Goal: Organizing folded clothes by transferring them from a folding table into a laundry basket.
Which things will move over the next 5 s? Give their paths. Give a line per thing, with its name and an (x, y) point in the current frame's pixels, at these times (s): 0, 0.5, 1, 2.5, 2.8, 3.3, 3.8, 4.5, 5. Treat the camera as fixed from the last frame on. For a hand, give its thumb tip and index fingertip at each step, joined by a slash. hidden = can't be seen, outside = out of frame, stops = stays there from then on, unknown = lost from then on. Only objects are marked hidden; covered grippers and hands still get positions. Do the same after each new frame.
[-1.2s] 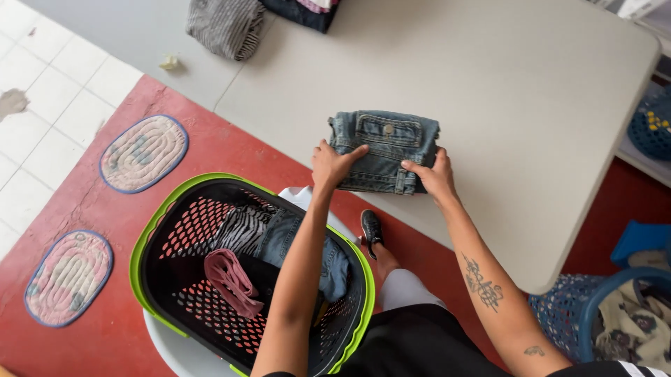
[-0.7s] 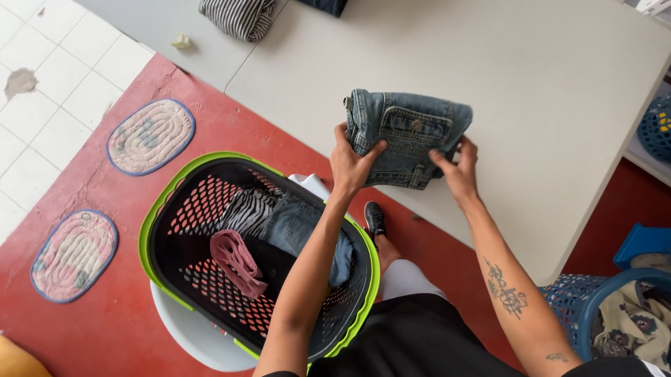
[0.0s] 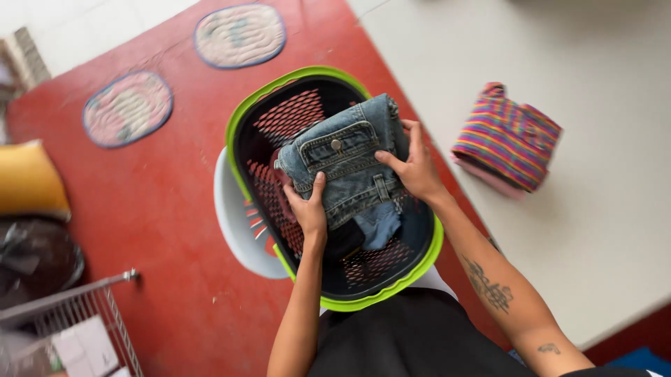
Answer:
folded denim shorts: (344, 159) (308, 155) (309, 162) stops
folded multicolored plaid garment: (507, 139) (507, 139) (507, 139) (507, 139) (507, 139) (511, 146) (491, 151) (339, 177) (341, 180)
left hand: (326, 166)/(294, 170) (297, 169)/(262, 166) (325, 200)/(305, 162) (343, 167)/(343, 158) (450, 147)/(449, 137) (511, 149)/(480, 132) (465, 150)/(458, 153) (355, 204)/(307, 184) (362, 225)/(339, 180)
right hand: (379, 153)/(400, 124) (327, 146)/(338, 115) (321, 178)/(315, 154) (401, 215)/(391, 201) (513, 173)/(511, 166) (532, 158)/(542, 168) (520, 163)/(529, 147) (364, 184)/(366, 154) (369, 212)/(346, 171)

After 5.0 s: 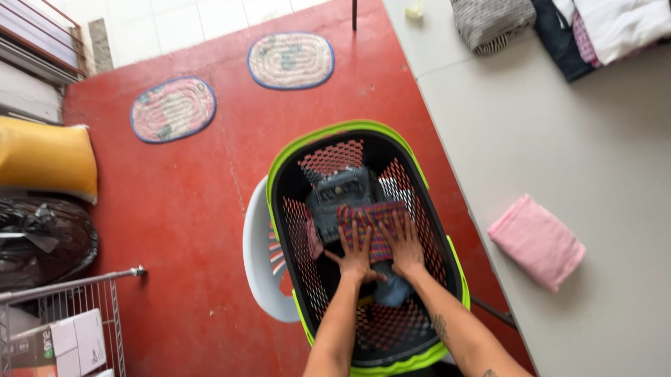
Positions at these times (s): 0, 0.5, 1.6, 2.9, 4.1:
folded light pink garment: (537, 242) (537, 242) (537, 242) (540, 235) (347, 263)
left hand: (387, 278)/(371, 227) (387, 275)/(373, 229) (391, 204)/(394, 201) (540, 211)/(518, 212) (348, 278)/(348, 247)
right hand: (394, 264)/(379, 220) (388, 261)/(380, 223) (436, 256)/(427, 235) (566, 233)/(565, 245) (360, 290)/(353, 245)

